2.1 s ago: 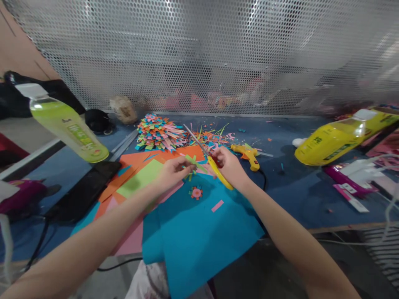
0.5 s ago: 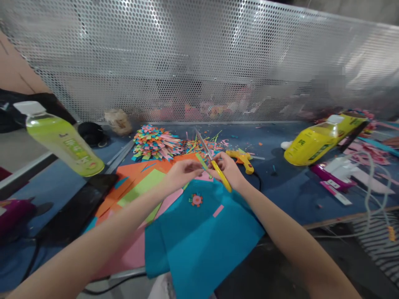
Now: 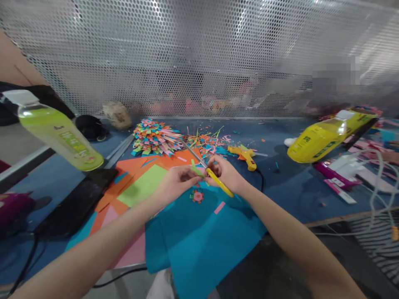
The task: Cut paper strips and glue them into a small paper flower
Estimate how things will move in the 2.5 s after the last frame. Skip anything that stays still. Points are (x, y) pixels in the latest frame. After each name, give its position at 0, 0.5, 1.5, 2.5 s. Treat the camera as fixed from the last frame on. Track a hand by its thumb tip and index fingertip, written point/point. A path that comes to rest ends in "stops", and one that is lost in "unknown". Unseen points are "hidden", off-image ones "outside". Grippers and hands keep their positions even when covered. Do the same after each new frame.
long light-green paper strip: (198, 171) (181, 159) (173, 154) (177, 157)
left hand: (202, 178)/(201, 181) (188, 162)/(187, 168) (182, 157)/(179, 157) (184, 161)/(181, 164)
right hand: (203, 184)/(209, 169) (206, 176)/(215, 164) (208, 179)/(216, 170) (207, 175)/(218, 173)

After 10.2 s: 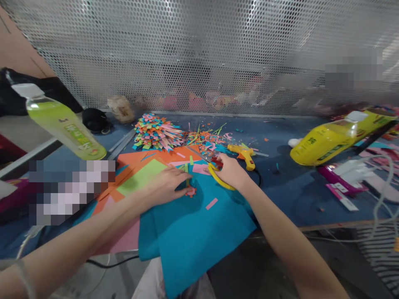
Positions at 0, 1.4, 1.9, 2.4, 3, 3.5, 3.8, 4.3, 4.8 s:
yellow-handled scissors: (213, 169) (215, 163) (222, 158) (215, 164) (212, 173) stops
long light-green paper strip: (187, 172) (201, 166) (204, 167) (198, 176) (172, 149) stops
left hand: (191, 189)/(193, 180) (192, 168)/(196, 166) (198, 180)/(200, 179) (200, 182)/(197, 184) (176, 153)/(175, 158) (178, 155)/(177, 159) stops
right hand: (207, 169)/(216, 164) (203, 168)/(215, 158) (205, 165)/(218, 157) (202, 173)/(213, 161) (206, 180)/(212, 173) (205, 181)/(210, 173) stops

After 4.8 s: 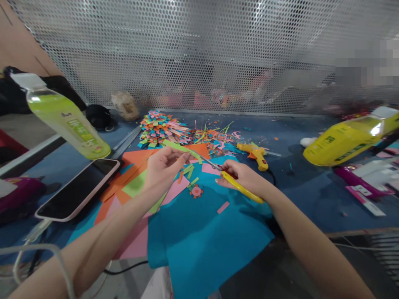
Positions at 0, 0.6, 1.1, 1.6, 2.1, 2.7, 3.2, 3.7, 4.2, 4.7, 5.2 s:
long light-green paper strip: (182, 149) (183, 149) (183, 149) (185, 149) (186, 150) (185, 150) (187, 151) (187, 152) (189, 152) (189, 152) (192, 154)

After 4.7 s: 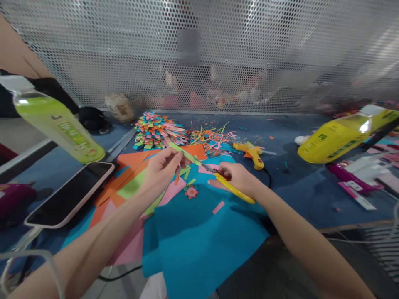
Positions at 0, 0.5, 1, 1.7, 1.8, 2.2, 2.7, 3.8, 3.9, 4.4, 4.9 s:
yellow-handled scissors: (219, 176) (218, 176) (217, 177) (218, 177) (218, 176) (217, 175) (226, 164) (229, 157) stops
long light-green paper strip: (184, 153) (187, 155) (193, 159) (196, 162) (196, 162) (199, 163) (186, 154) (219, 151) stops
left hand: (184, 153)/(186, 161) (187, 155)/(188, 163) (191, 158)/(190, 166) (196, 160)/(195, 170) (197, 161)/(195, 170) (200, 162)/(199, 171) (191, 161)/(188, 164) (193, 162)/(199, 154) (195, 158)/(200, 148) (197, 161)/(203, 145) (195, 161)/(200, 150)
right hand: (208, 183)/(222, 178) (209, 182)/(223, 178) (210, 183)/(220, 177) (209, 183)/(222, 178) (209, 184)/(222, 178) (209, 183)/(221, 177) (219, 164)/(230, 160) (220, 160)/(233, 153) stops

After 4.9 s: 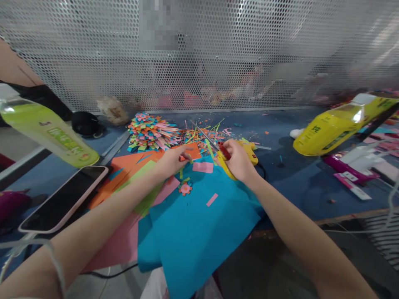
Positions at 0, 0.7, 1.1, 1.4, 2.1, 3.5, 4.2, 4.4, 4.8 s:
yellow-handled scissors: (220, 154) (219, 155) (211, 166) (215, 164) (211, 171) (218, 167) (216, 167) (216, 167) (214, 164)
long light-green paper strip: (210, 149) (206, 155) (184, 154) (169, 140) (185, 149) (198, 176) stops
left hand: (188, 160)/(193, 149) (204, 161)/(206, 159) (188, 158)/(186, 159) (170, 148)/(169, 143) (180, 156)/(172, 152) (182, 170)/(188, 160) (179, 172)/(184, 153) (180, 172)/(184, 157) (186, 161)/(182, 147)
right hand: (215, 159)/(223, 151) (207, 166)/(216, 155) (200, 173)/(210, 163) (206, 170)/(214, 160) (204, 178)/(213, 169) (212, 169)/(221, 164) (212, 170)/(220, 164) (212, 170)/(220, 165) (203, 171)/(213, 162)

